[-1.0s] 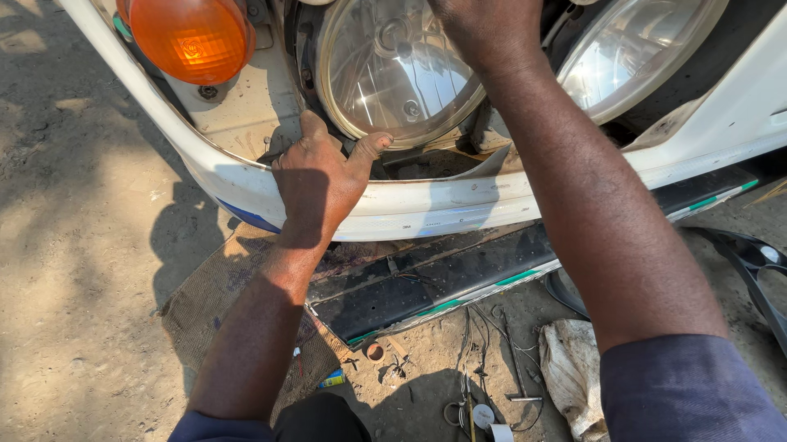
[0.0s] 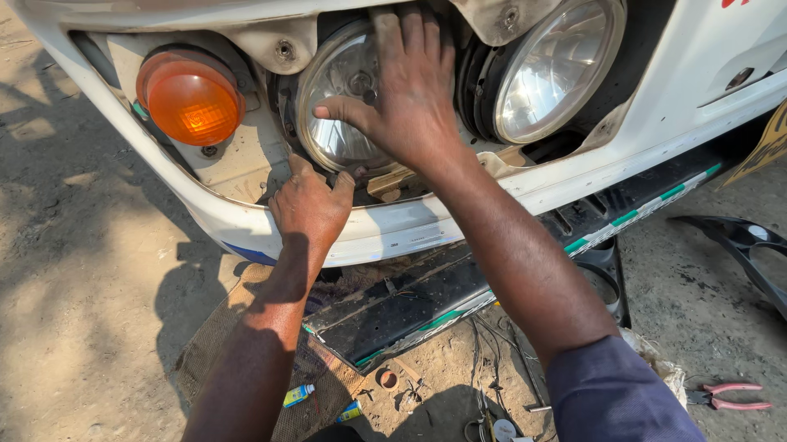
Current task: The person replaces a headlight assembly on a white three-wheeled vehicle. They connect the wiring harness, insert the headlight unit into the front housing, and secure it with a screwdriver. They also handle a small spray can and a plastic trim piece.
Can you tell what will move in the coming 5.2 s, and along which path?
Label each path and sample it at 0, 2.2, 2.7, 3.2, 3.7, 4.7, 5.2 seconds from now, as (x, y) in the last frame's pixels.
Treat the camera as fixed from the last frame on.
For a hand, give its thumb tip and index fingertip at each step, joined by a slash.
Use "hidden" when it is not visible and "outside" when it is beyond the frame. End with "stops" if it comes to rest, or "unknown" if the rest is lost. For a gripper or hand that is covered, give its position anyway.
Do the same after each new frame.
round glass headlight unit: (366, 96) (367, 105) (352, 93) (361, 94) (379, 101) (381, 96) (394, 91)
left hand: (354, 172)/(305, 168) (375, 173)/(301, 156) (366, 178)/(290, 164) (375, 175)/(301, 164) (366, 155)/(301, 153) (373, 156)/(305, 158) (398, 141)/(326, 81)

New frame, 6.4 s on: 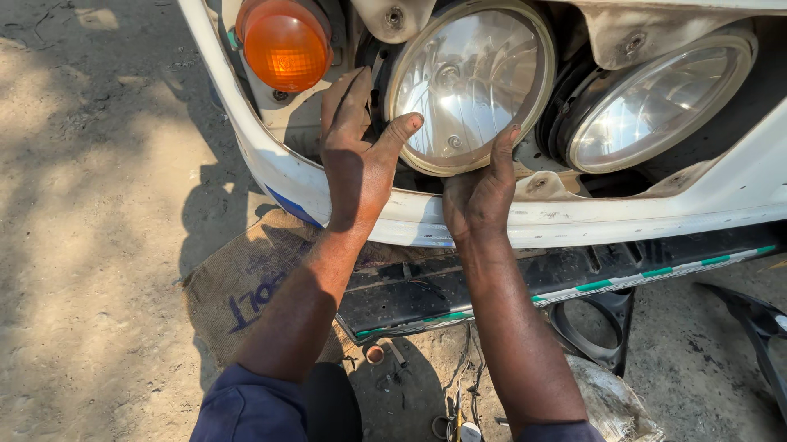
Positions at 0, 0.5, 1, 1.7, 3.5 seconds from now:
round glass headlight unit: (467, 88) (457, 102) (448, 110) (434, 102) (479, 88)
left hand: (418, 120)/(368, 73) (407, 119)/(360, 69) (397, 120)/(364, 75) (387, 124)/(345, 67) (486, 80)/(484, 41)
right hand: (513, 131)/(486, 110) (503, 140)/(471, 119) (499, 146)/(475, 123) (479, 135)/(461, 117) (517, 110)/(485, 96)

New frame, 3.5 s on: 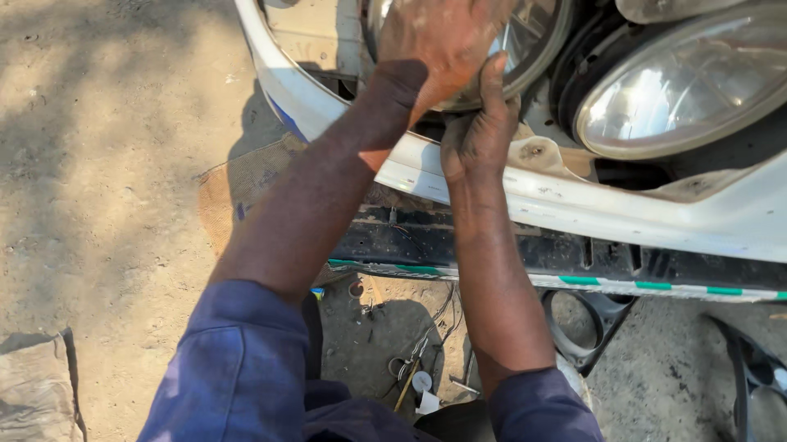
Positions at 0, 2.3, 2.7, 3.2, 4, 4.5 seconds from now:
round glass headlight unit: (480, 31) hidden hidden hidden (411, 64) (423, 45)
long screwdriver with green handle and yellow shaft: hidden (379, 387) (398, 399) (294, 311) (359, 127) (443, 135)
left hand: (492, 23)/outside (367, 352)/(370, 332) (392, 415)/(391, 424) (250, 315)/(247, 295) (151, 406)/(204, 301) outside/(344, 328)

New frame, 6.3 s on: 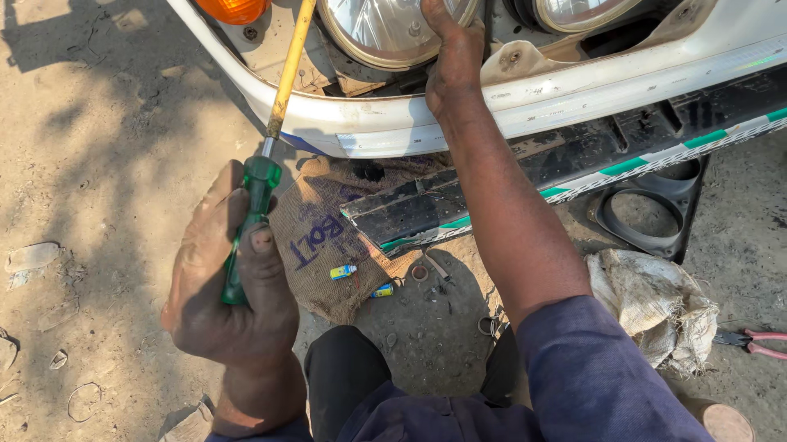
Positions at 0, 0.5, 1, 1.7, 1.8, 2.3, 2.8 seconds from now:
round glass headlight unit: (393, 17) (390, 6) (415, 38) (412, 37) (409, 37) outside outside
long screwdriver with green handle and yellow shaft: (278, 113) (272, 158) (287, 119) (244, 106) (250, 107) (159, 107) outside
left hand: (260, 210)/(234, 178) (274, 260)/(249, 238) (293, 187)/(275, 165) (252, 159)/(240, 136) (253, 160)/(241, 139) (24, 228)/(34, 206) outside
right hand: (430, 7)/(442, 1) (429, 2)/outside (448, 11)/outside (449, 10)/(442, 3) (444, 12)/(438, 5) outside/(432, 10) (404, 2)/(428, 15)

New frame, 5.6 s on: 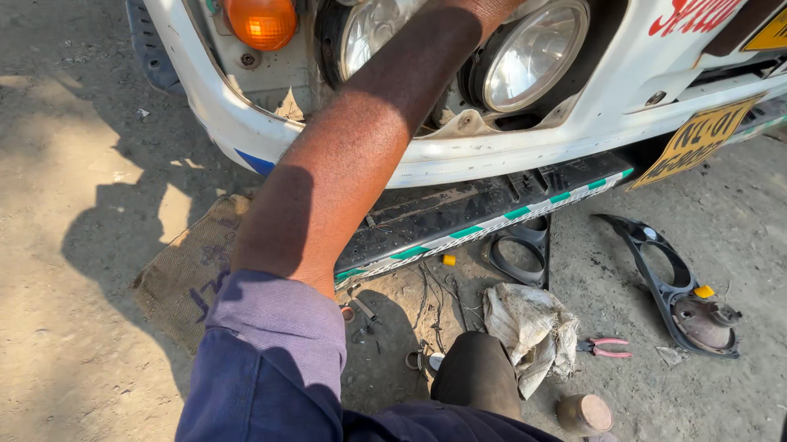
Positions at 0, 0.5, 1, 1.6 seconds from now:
long screwdriver with green handle and yellow shaft: hidden hidden (446, 87) (333, 204)
left hand: outside (394, 5)/(383, 9) (372, 157)/(367, 117) (319, 281)/(302, 257)

